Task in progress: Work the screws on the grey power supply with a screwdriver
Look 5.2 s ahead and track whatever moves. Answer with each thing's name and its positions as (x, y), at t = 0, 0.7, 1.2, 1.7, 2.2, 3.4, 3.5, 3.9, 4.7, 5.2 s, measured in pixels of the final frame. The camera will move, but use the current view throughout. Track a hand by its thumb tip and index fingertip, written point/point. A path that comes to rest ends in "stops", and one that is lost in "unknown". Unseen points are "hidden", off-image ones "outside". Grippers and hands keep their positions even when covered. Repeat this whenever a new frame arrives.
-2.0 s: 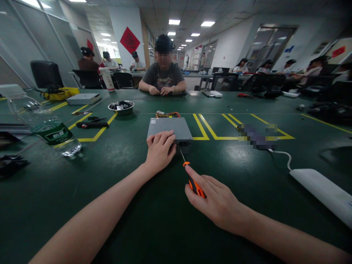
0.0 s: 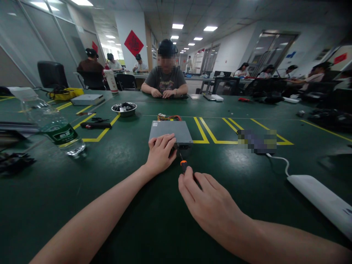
orange and black screwdriver: (185, 168) (191, 168) (189, 170) (187, 170) (186, 171) (189, 168) (189, 169) (188, 168) (201, 166) (201, 165)
right hand: (191, 187)/(182, 177) (192, 187)/(187, 177) (194, 187)/(185, 179) (191, 189)/(183, 181) (194, 188)/(182, 182) (191, 185)/(187, 176) (192, 185)/(186, 177) (195, 186)/(187, 176) (206, 180)/(200, 172) (205, 178)/(200, 172)

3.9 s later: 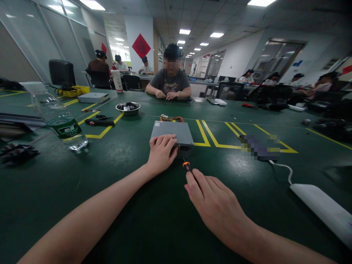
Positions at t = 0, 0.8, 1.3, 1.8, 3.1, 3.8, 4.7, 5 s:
orange and black screwdriver: (188, 169) (201, 167) (201, 166) (202, 170) stops
right hand: (194, 187)/(187, 176) (205, 182)/(200, 173) (205, 180)/(200, 173) (206, 183)/(200, 176) (213, 190)/(196, 178) (214, 187)/(198, 179) (210, 190)/(195, 181) (209, 188)/(197, 181)

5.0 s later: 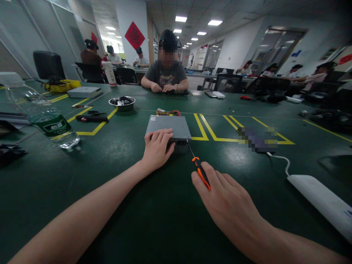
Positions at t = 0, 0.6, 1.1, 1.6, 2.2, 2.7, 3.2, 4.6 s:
orange and black screwdriver: (198, 165) (198, 165) (195, 168) (189, 166) (191, 163) (190, 162) (177, 170) (186, 165)
right hand: (208, 183)/(195, 177) (209, 183)/(195, 175) (209, 188)/(193, 178) (202, 184)/(187, 176) (204, 180)/(190, 171) (199, 179)/(190, 170) (177, 203)/(170, 191) (186, 184)/(187, 173)

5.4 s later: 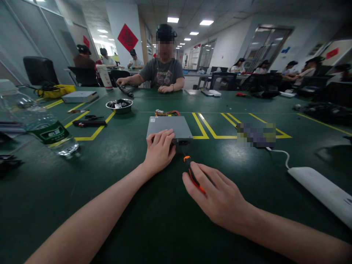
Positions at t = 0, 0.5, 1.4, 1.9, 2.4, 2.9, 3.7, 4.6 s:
right hand: (194, 183)/(185, 175) (190, 187)/(179, 178) (192, 187)/(181, 177) (194, 182)/(186, 171) (195, 179)/(192, 169) (199, 178)/(191, 169) (198, 180)/(188, 172) (196, 179)/(192, 170)

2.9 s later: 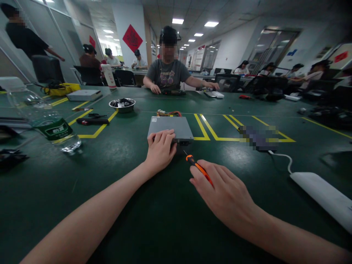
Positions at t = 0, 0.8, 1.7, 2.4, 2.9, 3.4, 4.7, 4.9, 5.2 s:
orange and black screwdriver: (193, 163) (192, 163) (194, 162) (190, 165) (189, 165) (174, 175) (164, 152) (161, 156) (163, 155)
left hand: (175, 144)/(176, 137) (174, 144)/(176, 137) (175, 144)/(176, 137) (175, 144)/(176, 137) (174, 144)/(174, 138) (161, 148)/(160, 142) (156, 141)/(157, 136) stops
right hand: (198, 178)/(191, 170) (198, 181)/(188, 173) (196, 179)/(192, 170) (196, 183)/(187, 175) (196, 184)/(188, 178) (182, 203)/(172, 195) (163, 168)/(164, 158) (170, 172)/(159, 163) (162, 173)/(159, 164)

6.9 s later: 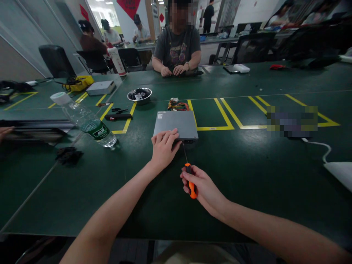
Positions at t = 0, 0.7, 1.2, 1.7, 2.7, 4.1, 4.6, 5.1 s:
orange and black screwdriver: (189, 170) (184, 176) (185, 174) (184, 171) (183, 176) (189, 178) stops
right hand: (183, 172)/(183, 171) (182, 172)/(181, 175) (186, 169)/(179, 174) (186, 167)/(178, 172) (183, 171)/(180, 175) (186, 174)/(183, 178) stops

